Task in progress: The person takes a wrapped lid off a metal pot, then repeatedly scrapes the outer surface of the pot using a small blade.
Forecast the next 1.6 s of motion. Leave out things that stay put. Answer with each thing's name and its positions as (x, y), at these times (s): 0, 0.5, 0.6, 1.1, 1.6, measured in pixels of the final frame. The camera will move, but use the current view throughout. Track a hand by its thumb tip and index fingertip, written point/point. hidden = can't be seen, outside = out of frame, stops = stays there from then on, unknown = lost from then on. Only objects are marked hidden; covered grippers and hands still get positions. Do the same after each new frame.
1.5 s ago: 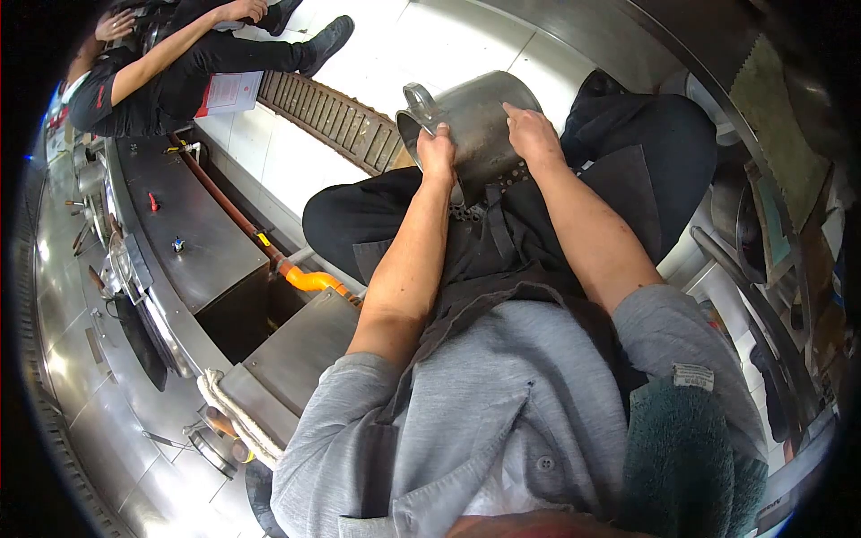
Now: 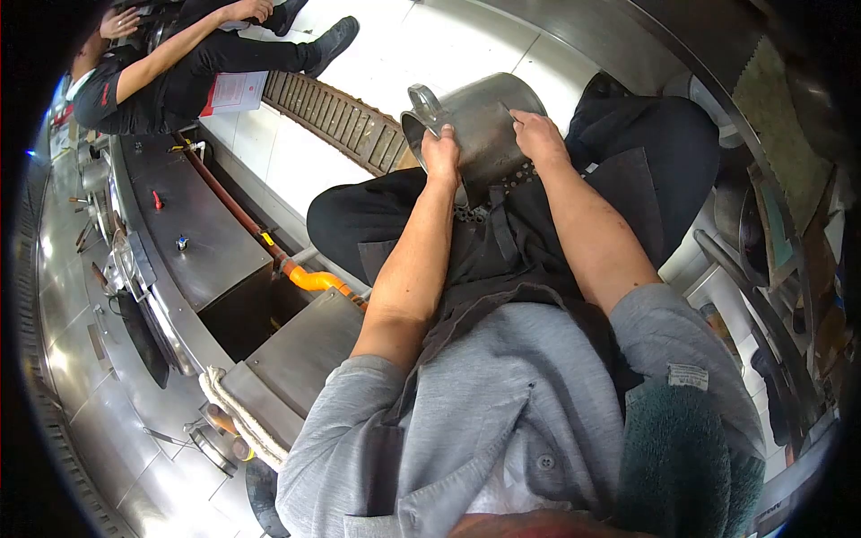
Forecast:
metal pot with handles: (478, 129) (476, 128) (476, 128) (465, 112) (450, 98)
small scraping blade: (507, 113) (510, 107) (511, 106) (513, 83) (516, 76)
left hand: (448, 125)/(448, 125) (447, 125)/(445, 126) (447, 125)/(446, 126) (455, 103)/(442, 103) (502, 131)/(499, 124)

